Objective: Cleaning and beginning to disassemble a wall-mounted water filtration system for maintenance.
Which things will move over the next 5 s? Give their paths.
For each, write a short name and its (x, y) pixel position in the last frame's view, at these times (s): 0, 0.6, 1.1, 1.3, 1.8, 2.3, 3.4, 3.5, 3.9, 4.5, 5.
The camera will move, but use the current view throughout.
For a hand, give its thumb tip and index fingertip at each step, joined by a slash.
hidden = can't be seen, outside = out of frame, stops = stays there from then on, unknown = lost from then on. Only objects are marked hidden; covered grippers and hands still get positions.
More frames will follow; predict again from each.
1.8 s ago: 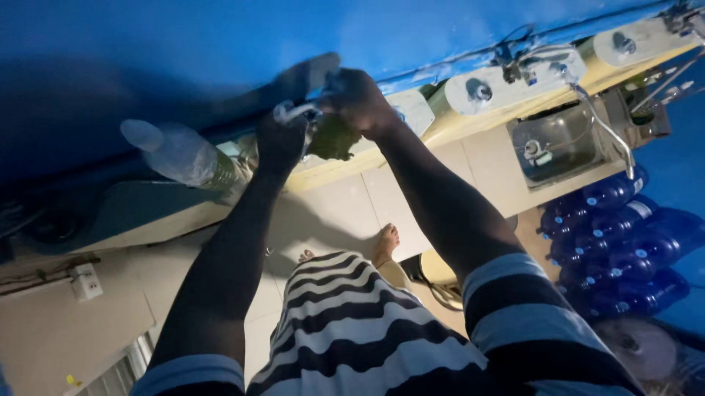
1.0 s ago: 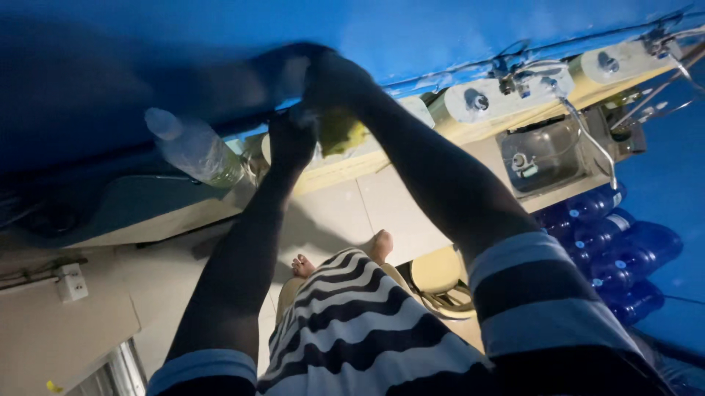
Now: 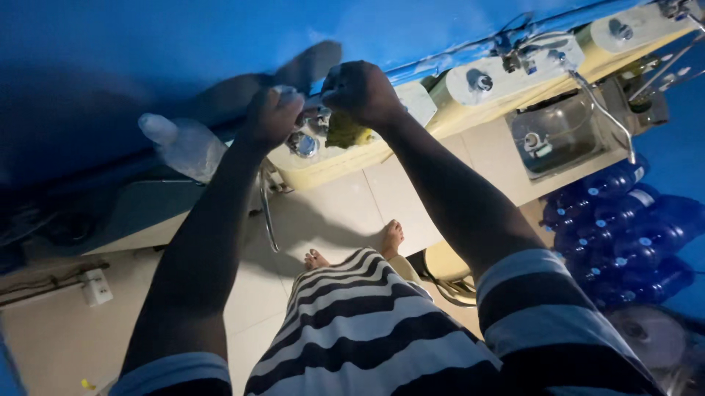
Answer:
yellow-green scouring sponge: (346, 130) (342, 138) (343, 184) (321, 199) (289, 186) (286, 173) (296, 189) (294, 184) (297, 180) stops
looped white tubing: (310, 101) (303, 100) (300, 107) (292, 111) (282, 122) (293, 109) stops
left hand: (298, 103)/(293, 107) (294, 101)/(298, 97) (267, 131)/(268, 126) (296, 145)/(283, 134) (285, 146)/(269, 123) (287, 135)/(278, 116) (290, 137)/(286, 122) (289, 137)/(287, 124) (289, 137)/(282, 123) (290, 134)/(277, 118) (286, 135)/(275, 119)
right hand: (329, 99)/(326, 98) (333, 106)/(332, 97) (344, 156)/(344, 148) (325, 166)/(321, 160) (295, 146)/(298, 148) (297, 144)/(305, 144) (304, 154)/(304, 152) (304, 149)/(305, 150) (303, 142)/(305, 146) stops

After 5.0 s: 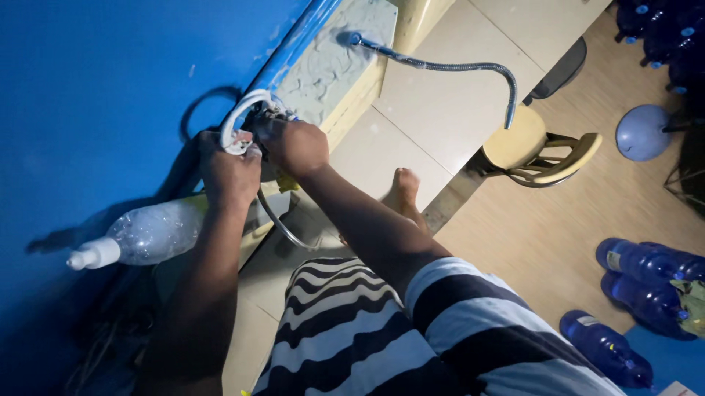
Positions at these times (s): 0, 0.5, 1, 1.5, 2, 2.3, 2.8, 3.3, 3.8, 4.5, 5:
yellow-green scouring sponge: (285, 181) (284, 181) (287, 179) (285, 177) (290, 182) (290, 182) (292, 179) (290, 178) (295, 170) (301, 160) hidden
looped white tubing: (238, 109) (237, 109) (237, 108) (235, 108) (238, 110) (240, 112) (243, 109) (245, 110) (253, 108) (251, 107) (247, 110)
left hand: (251, 142)/(229, 133) (251, 144)/(228, 135) (252, 142)/(235, 131) (253, 141)/(237, 132) (258, 144)/(236, 133) (252, 144)/(234, 132) (253, 143)/(235, 132) (252, 147)/(237, 134) (266, 141)/(243, 130) (263, 140)/(241, 130) (256, 141)/(237, 131)
right hand: (268, 138)/(276, 137) (268, 137)/(276, 138) (271, 138)/(279, 137) (268, 136)/(276, 134) (270, 138)/(278, 138) (270, 134)/(280, 139) (268, 132)/(281, 137) (265, 137)/(279, 139) (266, 117)/(276, 125) (266, 120)/(279, 124) (272, 117)/(284, 123)

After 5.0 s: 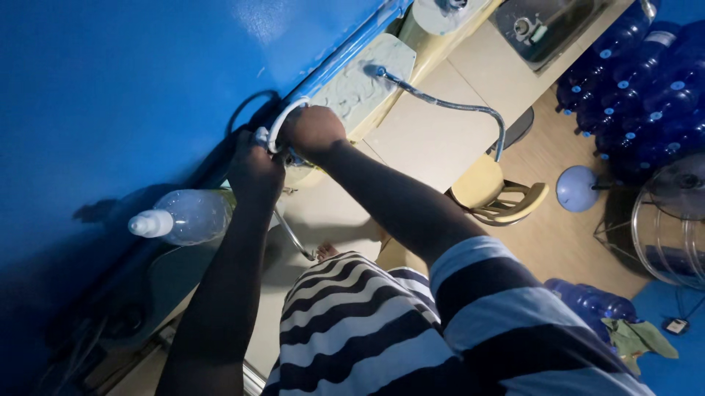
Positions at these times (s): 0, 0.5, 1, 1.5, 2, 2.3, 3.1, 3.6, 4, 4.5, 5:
yellow-green scouring sponge: hidden hidden hidden hidden (365, 171) (359, 164) (341, 193) (295, 191) (309, 194) (314, 189) (314, 192)
left hand: (281, 146)/(264, 134) (285, 148)/(265, 134) (286, 150)/(264, 133) (290, 148)/(264, 131) (311, 169)/(295, 161) (322, 128)/(313, 113) (279, 152)/(261, 144) (288, 149)/(283, 134) (291, 151)/(286, 133) stops
right hand: (296, 128)/(305, 134) (292, 130)/(303, 136) (296, 129)/(302, 138) (298, 129)/(306, 136) (344, 143)/(347, 128) (333, 127)/(332, 124) (318, 153)/(303, 140) (294, 152)/(290, 141) (301, 159)/(291, 136) (313, 141)/(297, 136) (302, 151)/(294, 133)

